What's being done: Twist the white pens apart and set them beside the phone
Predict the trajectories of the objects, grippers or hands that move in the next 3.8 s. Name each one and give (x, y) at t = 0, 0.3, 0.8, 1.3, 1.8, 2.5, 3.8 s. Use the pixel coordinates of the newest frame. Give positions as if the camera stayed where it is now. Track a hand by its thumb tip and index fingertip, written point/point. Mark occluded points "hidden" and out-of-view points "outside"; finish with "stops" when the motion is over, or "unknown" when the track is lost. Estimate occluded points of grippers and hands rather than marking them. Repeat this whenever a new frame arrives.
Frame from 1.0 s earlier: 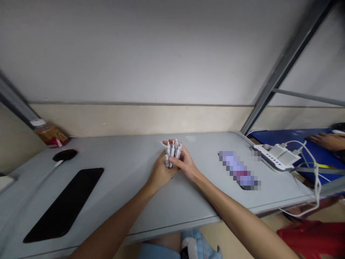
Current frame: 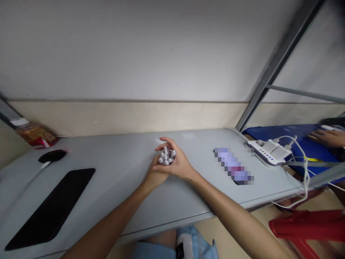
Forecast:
left hand: (173, 160)/(173, 159) (173, 163)/(173, 161) (176, 162)/(175, 154) (175, 162)/(177, 151) (175, 164)/(176, 159) (178, 164)/(177, 150) (175, 166)/(174, 171)
right hand: (155, 172)/(160, 140) (156, 174)/(162, 136) (159, 172)/(162, 137) (158, 170)/(163, 135) (159, 164)/(161, 143) (160, 160)/(165, 150) (164, 151)/(169, 137)

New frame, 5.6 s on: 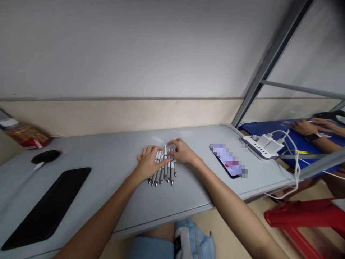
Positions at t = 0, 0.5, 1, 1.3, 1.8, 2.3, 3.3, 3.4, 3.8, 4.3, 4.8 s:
white pen with grey grip: hidden (176, 162) (177, 162) (176, 162) (175, 162) (172, 160) (175, 159) (175, 159) (175, 159) (173, 160) (171, 157)
left hand: (168, 160)/(163, 152) (166, 160)/(165, 151) (162, 158)/(164, 152) (163, 156)/(165, 152) (166, 161)/(164, 152) (154, 159)/(159, 148) (152, 159)/(156, 148) (154, 160)/(158, 151) stops
right hand: (170, 153)/(167, 145) (174, 155)/(170, 146) (177, 155)/(170, 147) (175, 155)/(169, 148) (174, 155)/(168, 148) (172, 154)/(168, 148) (175, 153)/(171, 147) (175, 154)/(171, 147) (175, 154)/(171, 148) (173, 154)/(170, 148) (171, 152)/(169, 146)

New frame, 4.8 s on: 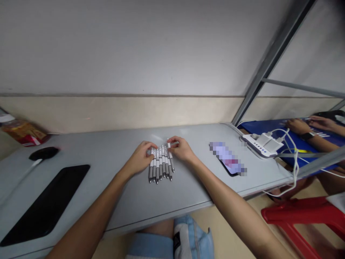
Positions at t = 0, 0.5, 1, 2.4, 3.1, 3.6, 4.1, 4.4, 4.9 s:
white pen with grey grip: (170, 155) (170, 147) (163, 142) (169, 145) (170, 145) (175, 141) (168, 146) stops
left hand: (152, 155)/(158, 150) (163, 151)/(163, 149) (156, 148)/(158, 146) stops
right hand: (170, 150)/(168, 143) (172, 142)/(176, 130) (176, 132)/(174, 139) (172, 147)/(173, 144) (179, 147)/(175, 146) (183, 143)/(178, 141) (173, 146)/(169, 145) (171, 149)/(168, 146) (172, 149)/(171, 143)

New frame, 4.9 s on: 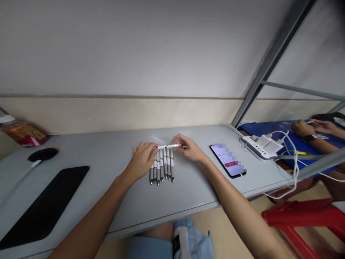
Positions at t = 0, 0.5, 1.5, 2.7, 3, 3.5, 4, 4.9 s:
bunch of white pens with grey grips: (162, 165) (162, 165) (162, 165) (164, 166) (162, 167) (159, 168) (155, 169) (154, 171)
white pen with grey grip: (168, 146) (167, 148) (162, 150) (189, 145) (188, 144) (189, 144) stops
white pen with grey grip: (172, 164) (172, 164) (172, 164) (170, 165) (168, 166) (167, 167) stops
left hand: (157, 150)/(158, 151) (157, 150)/(159, 152) (148, 152)/(152, 156) (170, 170)/(174, 160) (168, 172)/(171, 161) (166, 174)/(169, 158) (163, 173)/(163, 163) (160, 169)/(162, 160)
right hand: (173, 150)/(172, 144) (173, 147)/(173, 151) (169, 150)/(171, 157) (189, 131)/(188, 128) (188, 131)/(187, 127) (189, 132)/(188, 127) (189, 132)/(188, 128) (188, 132)/(188, 131)

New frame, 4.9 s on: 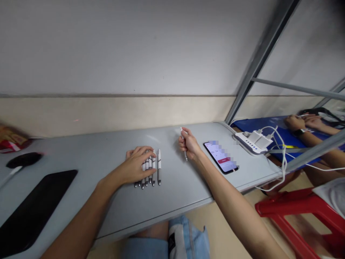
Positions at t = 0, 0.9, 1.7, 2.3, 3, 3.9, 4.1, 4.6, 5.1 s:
white pen with grey grip: (184, 145) (195, 163) hidden hidden hidden hidden hidden hidden hidden
white pen with grey grip: (159, 167) (161, 166) (162, 152) (161, 148) (162, 147) (161, 150) (162, 149) (163, 145) (161, 149)
left hand: (154, 169)/(155, 160) (165, 168)/(157, 169) (157, 155)/(156, 157) (149, 151)/(151, 154) (149, 150)/(150, 156) (155, 154)/(155, 155) (154, 153)/(158, 151) (150, 151)/(154, 149) (153, 153)/(155, 153)
right hand: (181, 130)/(181, 130) (187, 149)/(185, 146) (166, 152)/(165, 150) (167, 143)/(171, 155) (165, 149)/(166, 143) (167, 151)/(163, 151) (172, 148)/(166, 148) (175, 146)/(168, 144) (168, 150)/(160, 149)

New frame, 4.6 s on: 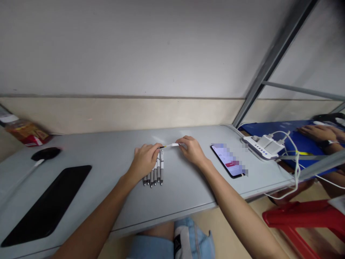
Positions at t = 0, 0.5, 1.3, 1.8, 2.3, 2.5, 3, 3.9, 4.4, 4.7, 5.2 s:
white pen with grey grip: (171, 145) (169, 150) (168, 149) (168, 146) (167, 147) (166, 149) (170, 145) (192, 142) (194, 140) (195, 141) (193, 153)
left hand: (159, 151)/(163, 149) (162, 153)/(163, 153) (163, 152)/(163, 146) (157, 145)/(157, 146) (156, 144)/(155, 154) (155, 146)/(155, 151) (157, 146)/(157, 145) (164, 160)/(164, 154) (165, 160)/(166, 156) (167, 161)/(166, 156) (168, 162)/(168, 157)
right hand: (182, 147)/(176, 144) (176, 150)/(168, 149) (175, 148)/(173, 154) (176, 146)/(173, 151) (175, 146)/(171, 148) (174, 148)/(173, 154) (177, 145)/(176, 146) (193, 130)/(191, 124) (194, 129)/(192, 124) (195, 128)/(195, 124) (185, 144)/(184, 140)

